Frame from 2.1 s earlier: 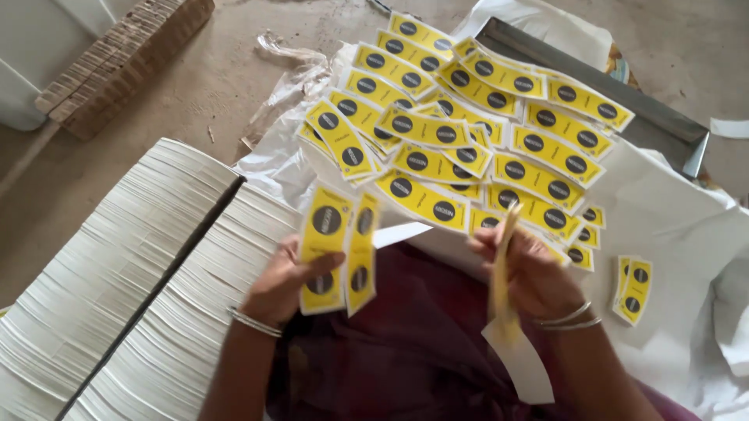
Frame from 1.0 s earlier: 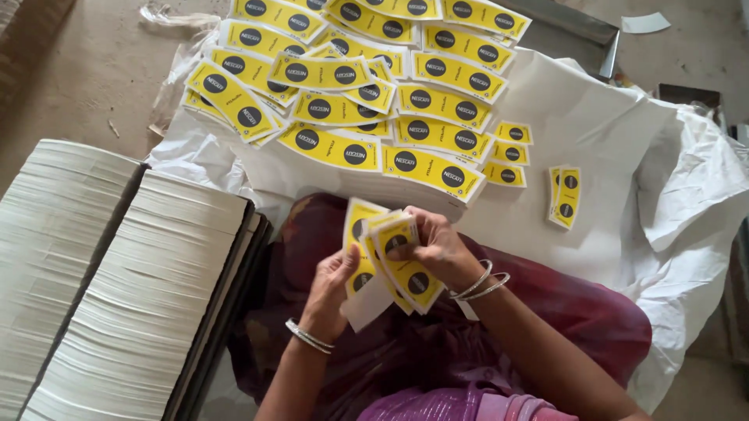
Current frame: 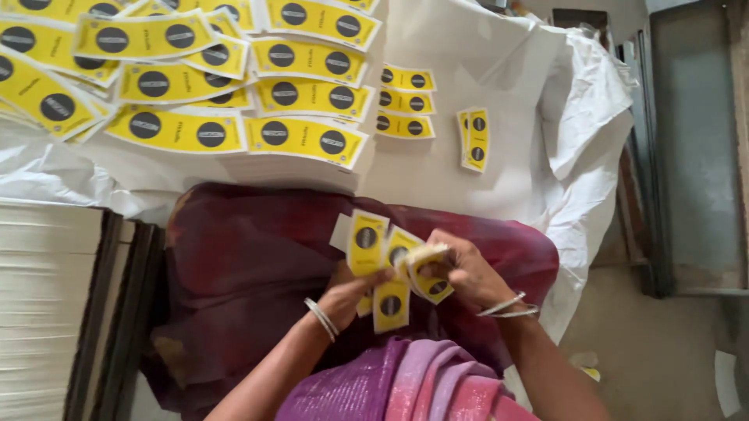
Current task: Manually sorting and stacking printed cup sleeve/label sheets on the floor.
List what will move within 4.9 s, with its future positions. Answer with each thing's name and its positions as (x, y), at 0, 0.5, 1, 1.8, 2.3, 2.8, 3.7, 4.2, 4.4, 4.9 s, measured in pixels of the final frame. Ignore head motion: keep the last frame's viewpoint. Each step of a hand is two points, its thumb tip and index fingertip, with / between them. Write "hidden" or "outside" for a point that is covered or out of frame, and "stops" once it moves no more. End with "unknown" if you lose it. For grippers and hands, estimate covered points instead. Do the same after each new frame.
bunch of small yellow cup sleeves: (396, 269) (460, 243) (455, 224) (321, 239) hidden hidden hidden hidden hidden hidden
stack of yellow Nescafe cup sleeves: (145, 36) (145, 36) (145, 36) (145, 36) (156, 23) outside (28, 185) (83, 159) (80, 113) (108, 80)
left hand: (387, 273)/(391, 261) (407, 217)/(424, 235) (446, 221)/(439, 234) (295, 229)/(301, 204) (117, 67)/outside (169, 29)/outside outside (39, 141)/(16, 106) (42, 103)/(27, 77) outside
right hand: (440, 269)/(434, 254) (479, 222)/(473, 207) (455, 196)/(443, 174) (329, 231)/(306, 213) (187, 27)/(176, 15) outside (145, 90)/(135, 22) (160, 111)/(131, 52) (152, 112)/(104, 28) (115, 49)/(96, 3)

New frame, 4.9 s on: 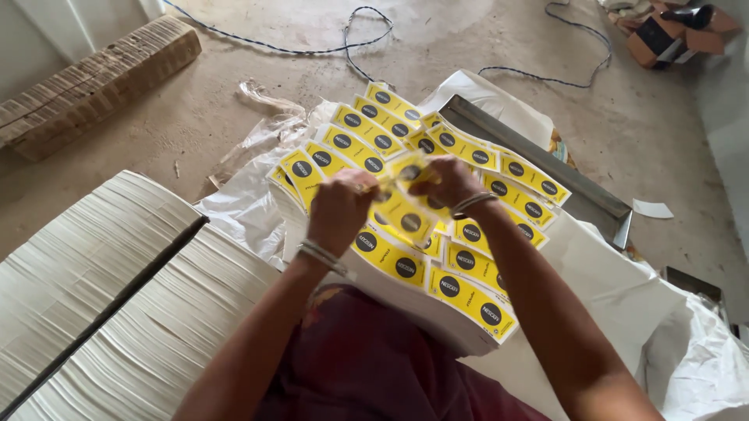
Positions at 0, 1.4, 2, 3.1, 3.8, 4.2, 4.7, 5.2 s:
stack of yellow Nescafe cup sleeves: (392, 208) (375, 290) (407, 182) (387, 197) (372, 254) (404, 376) outside (344, 306)
left hand: (378, 194)/(366, 176) (364, 236)/(381, 217) (418, 144)/(403, 128) (388, 176)/(385, 174) (372, 214)/(379, 213) (383, 291)/(434, 320) (388, 417)/outside (353, 279)/(334, 232)
right hand: (412, 197)/(415, 172) (432, 178)/(447, 129) (440, 166)/(449, 120) (428, 242)/(432, 217) (454, 287)/(443, 283) (411, 417)/(406, 405) (409, 396)/(388, 359) (451, 230)/(434, 213)

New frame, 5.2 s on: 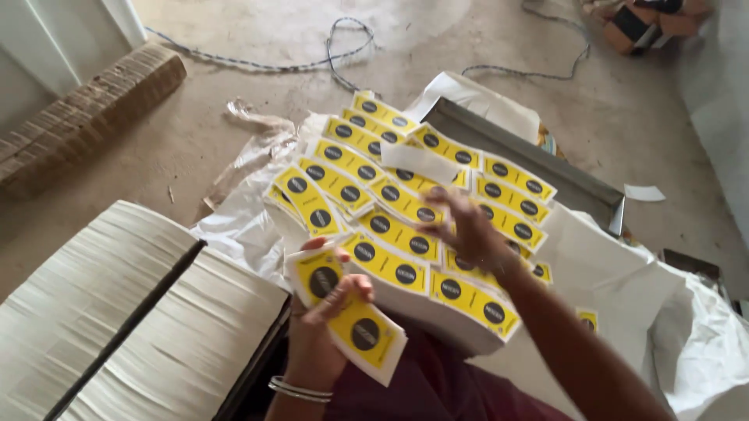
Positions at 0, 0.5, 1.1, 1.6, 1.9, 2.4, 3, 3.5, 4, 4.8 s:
stack of yellow Nescafe cup sleeves: (345, 310) (371, 233) (377, 241) (345, 307) (311, 322) (284, 265) (311, 260) (325, 312) (382, 400) outside
white-backed cup sleeve: (421, 164) (420, 151) (418, 204) (362, 251) (373, 279) hidden hidden hidden hidden hidden
small yellow cup sleeve: hidden hidden hidden hidden hidden hidden hidden hidden (428, 418) outside
left hand: (352, 283)/(329, 237) (357, 195)/(357, 182) (339, 187)/(375, 183) (360, 276)/(342, 257) (273, 268)/(308, 254) (257, 223)/(260, 207) (285, 209)/(299, 197) (333, 292)/(312, 246) (393, 368)/(385, 308) (483, 355)/(504, 336)
right hand: (444, 224)/(426, 209) (432, 167)/(437, 147) (408, 217)/(403, 195) (412, 196)/(373, 197) (360, 232)/(356, 218) (308, 190)/(291, 156) (370, 198)/(355, 190) (366, 285)/(368, 230) (435, 383)/(412, 353) (593, 414)/(600, 395)

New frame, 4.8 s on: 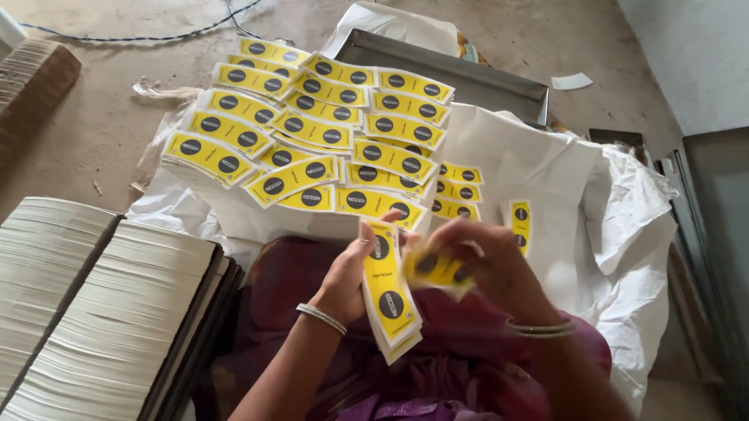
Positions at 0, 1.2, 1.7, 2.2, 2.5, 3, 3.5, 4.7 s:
small yellow cup sleeve: (442, 270) (536, 240) (533, 227) (509, 183) stops
yellow Nescafe cup sleeve: (294, 178) (294, 178) (294, 178) (322, 163) (321, 169) (297, 154) (322, 90) (376, 81)
few yellow Nescafe cup sleeves: hidden hidden hidden hidden hidden (344, 57) (356, 47) (410, 24)
left hand: (359, 220)/(388, 207) (537, 208)/(538, 203) (470, 288)/(471, 282) (333, 175)/(314, 131) (332, 185)/(325, 162) (295, 152)/(290, 133) (317, 74)/(315, 72) (395, 67)/(382, 68)
right hand: (447, 242)/(450, 224) (541, 256)/(527, 250) (543, 214)/(547, 208) (397, 109)/(402, 87) (357, 98)/(354, 38) (355, 76)/(355, 43) (349, 46)/(359, 44) (419, 13)/(412, 12)

